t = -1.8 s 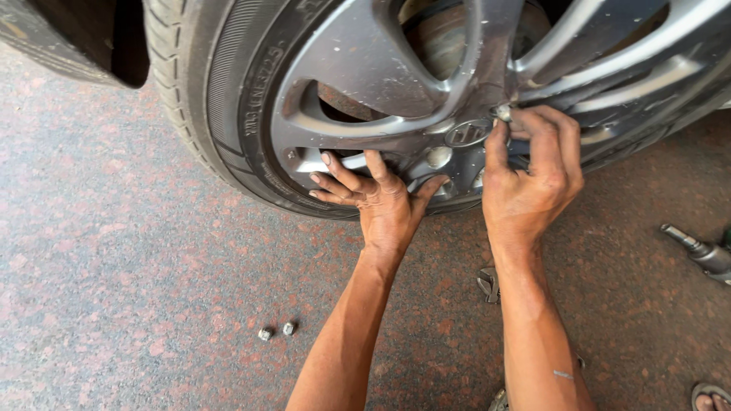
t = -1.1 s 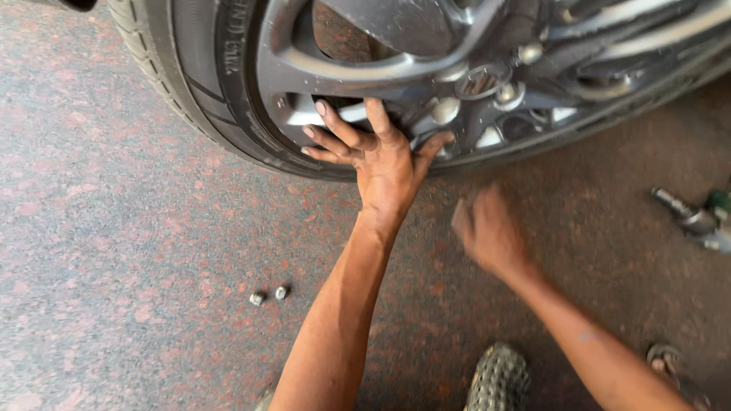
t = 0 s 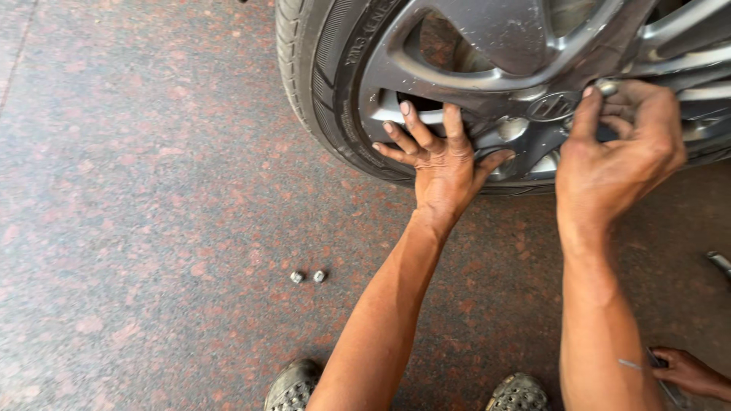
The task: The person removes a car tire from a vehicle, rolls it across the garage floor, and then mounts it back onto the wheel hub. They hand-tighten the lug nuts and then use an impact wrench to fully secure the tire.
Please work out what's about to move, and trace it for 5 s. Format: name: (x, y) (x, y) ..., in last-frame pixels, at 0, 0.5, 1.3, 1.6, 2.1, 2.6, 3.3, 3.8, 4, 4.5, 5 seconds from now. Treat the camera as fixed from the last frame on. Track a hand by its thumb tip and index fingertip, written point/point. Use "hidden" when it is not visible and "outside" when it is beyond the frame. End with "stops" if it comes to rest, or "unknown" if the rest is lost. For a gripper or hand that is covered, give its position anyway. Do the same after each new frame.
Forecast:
silver lug nut: (296, 276) (296, 276) (296, 276) (296, 276) (296, 276) (296, 276) (296, 276) (370, 236) (406, 216) (525, 151) (513, 131)
silver lug nut: (320, 276) (320, 276) (320, 276) (320, 276) (320, 276) (320, 276) (320, 276) (388, 242) (421, 225) (522, 174) (531, 161)
left hand: (511, 160)/(449, 108) (512, 157)/(455, 103) (511, 158)/(447, 107) (510, 157)/(445, 105) (507, 156)/(443, 106) (506, 157)/(438, 107) (503, 159)/(448, 101) (501, 161)/(439, 105) (502, 159)/(435, 108) stops
right hand: (600, 97)/(609, 93) (610, 75)/(615, 91) (596, 91)/(617, 84) (593, 96)/(612, 79) (603, 80)/(602, 87) (609, 83)/(588, 94) (556, 134)/(554, 129) (316, 296)/(306, 268) (377, 261)/(378, 256) (534, 156)/(519, 139) (499, 141)/(513, 131)

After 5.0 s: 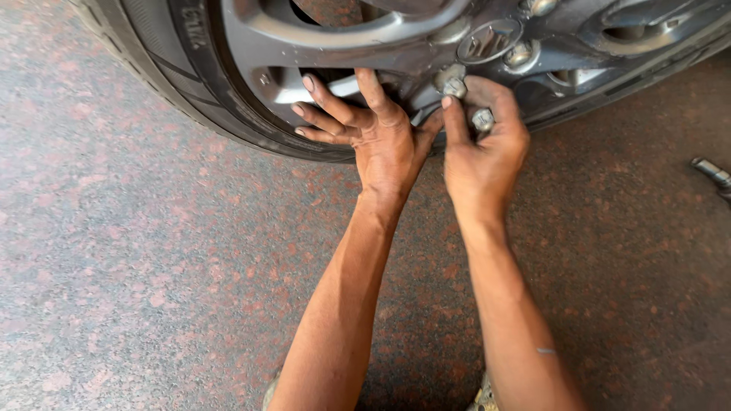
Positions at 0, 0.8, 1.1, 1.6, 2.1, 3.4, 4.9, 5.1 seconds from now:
silver lug nut: (453, 88) (445, 74) (447, 69) (447, 70) (447, 71) (445, 69) (441, 58) hidden
silver lug nut: (482, 119) (467, 115) (467, 114) (467, 114) (467, 113) (453, 110) (440, 115) (445, 75)
left hand: (452, 109)/(358, 72) (439, 99)/(358, 68) (427, 97)/(360, 65) (406, 95)/(360, 65) (445, 101)/(361, 66) (439, 105)/(361, 62) (401, 83)/(359, 52) (430, 90)/(359, 54)
right hand: (445, 100)/(458, 85) (440, 87)/(452, 71) (444, 80)/(450, 81) (449, 70)/(444, 89) (444, 78)/(450, 93) (462, 65)/(441, 86) (441, 59)/(426, 70) (449, 75)/(440, 55)

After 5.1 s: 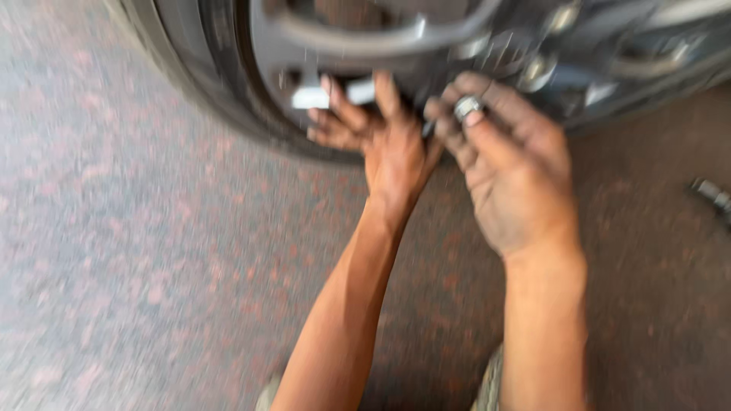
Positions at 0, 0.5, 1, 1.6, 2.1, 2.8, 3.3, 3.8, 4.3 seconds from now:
silver lug nut: (467, 110) (477, 50) (472, 45) (472, 45) hidden hidden hidden hidden (456, 15)
pneumatic impact wrench: (717, 199) (717, 199) (717, 199) (717, 199) (717, 199) (717, 199) (725, 238) (558, 301) (540, 289)
left hand: (443, 112)/(376, 78) (459, 117)/(374, 77) (440, 112)/(375, 77) (433, 115)/(374, 78) (427, 115)/(358, 97) (428, 181)/(409, 166) (487, 251)/(473, 227) (528, 280)/(511, 285) (470, 207)/(496, 223)
right hand: (471, 110)/(462, 88) (470, 71)/(490, 44) (464, 55)/(476, 43) (484, 51)/(471, 55) (461, 53)/(445, 66) outside outside (569, 290)/(575, 283) (594, 264)/(568, 241)

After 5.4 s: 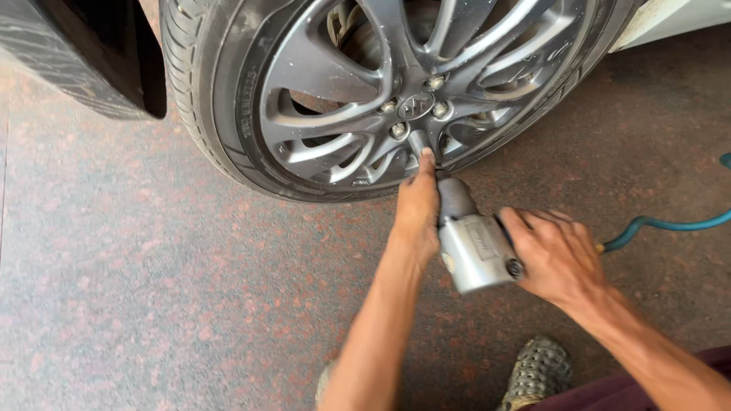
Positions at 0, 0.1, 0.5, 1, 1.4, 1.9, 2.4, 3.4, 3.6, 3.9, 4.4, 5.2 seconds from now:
pneumatic impact wrench: (466, 234) (458, 229) (442, 227) (446, 223) (446, 211) (450, 213) (505, 190) (504, 182) (503, 182) (479, 223) (443, 208) (468, 222)
left hand: (423, 151)/(442, 172) (417, 150)/(437, 172) (417, 147)/(416, 167) (408, 146)/(434, 160) (421, 130)/(424, 146) (421, 130)/(434, 147) (451, 91)/(486, 112) (443, 87)/(481, 103) (445, 90)/(484, 107) (417, 140)/(448, 150) (402, 123)/(420, 141) (418, 133)/(438, 149)
right hand: (520, 257)/(509, 215) (503, 255)/(496, 209) (489, 241)/(480, 204) (495, 234)/(491, 209) (490, 229)/(485, 200) (501, 229)/(489, 191) (552, 214)/(544, 158) (552, 200)/(546, 163) (551, 207)/(551, 165) (531, 239)/(518, 191) (490, 228)/(482, 200) (517, 242)/(507, 207)

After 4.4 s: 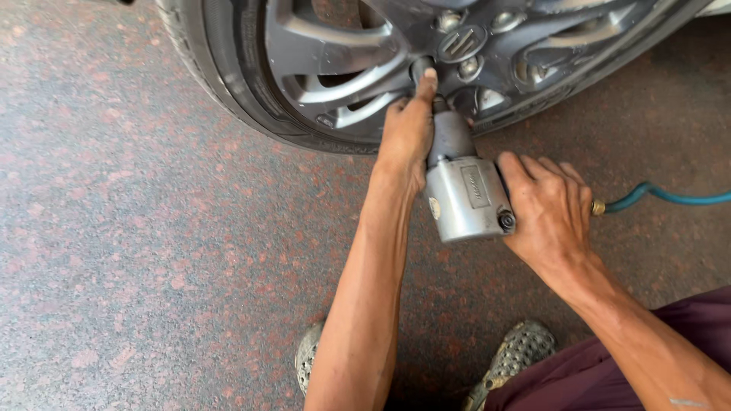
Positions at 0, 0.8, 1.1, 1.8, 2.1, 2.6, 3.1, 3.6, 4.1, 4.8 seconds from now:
pneumatic impact wrench: (464, 182) (488, 200) (503, 192) (494, 190) (486, 191) (536, 171) (524, 178) (548, 167) (553, 163) (537, 171)
left hand: (430, 71)/(445, 98) (446, 87)/(461, 112) (462, 90)/(479, 110) (453, 77)/(484, 106) (446, 81)/(473, 110) (494, 53)/(520, 81) (489, 62)/(489, 92) (510, 29)/(511, 62) (503, 32)/(533, 59) (497, 52)/(535, 73)
right hand: (510, 211)/(510, 178) (536, 229)/(535, 189) (541, 226)/(548, 175) (543, 200)/(538, 166) (530, 214)/(533, 183) (576, 196)/(589, 162) (554, 198)/(575, 172) (593, 193)/(606, 158) (591, 188)/(609, 153) (571, 192)/(586, 148)

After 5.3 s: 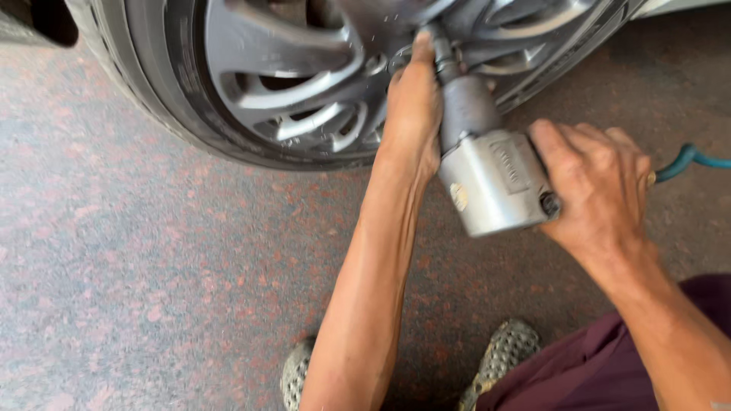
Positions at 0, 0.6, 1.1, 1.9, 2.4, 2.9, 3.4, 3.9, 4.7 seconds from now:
pneumatic impact wrench: (487, 161) (490, 189) (444, 177) (458, 207) (436, 194) (447, 201) (488, 183) (482, 188) (494, 252)
car wheel with tire: (409, 57) (410, 57) (410, 57) (410, 57) (409, 58) (409, 62) (413, 58) (414, 71) (414, 71)
left hand: (420, 35)/(457, 63) (422, 64)/(460, 89) (384, 53)/(417, 81) (399, 111)/(427, 124) (388, 92)/(410, 109) (396, 96)/(428, 114) (447, 77)/(452, 99) (448, 77)/(448, 99) (412, 170)/(448, 191)
right hand: (527, 180)/(536, 142) (529, 209)/(537, 173) (484, 199)/(490, 154) (505, 232)/(496, 181) (487, 210)/(479, 175) (497, 233)/(483, 172) (529, 217)/(529, 166) (524, 208)/(526, 172) (563, 256)/(515, 215)

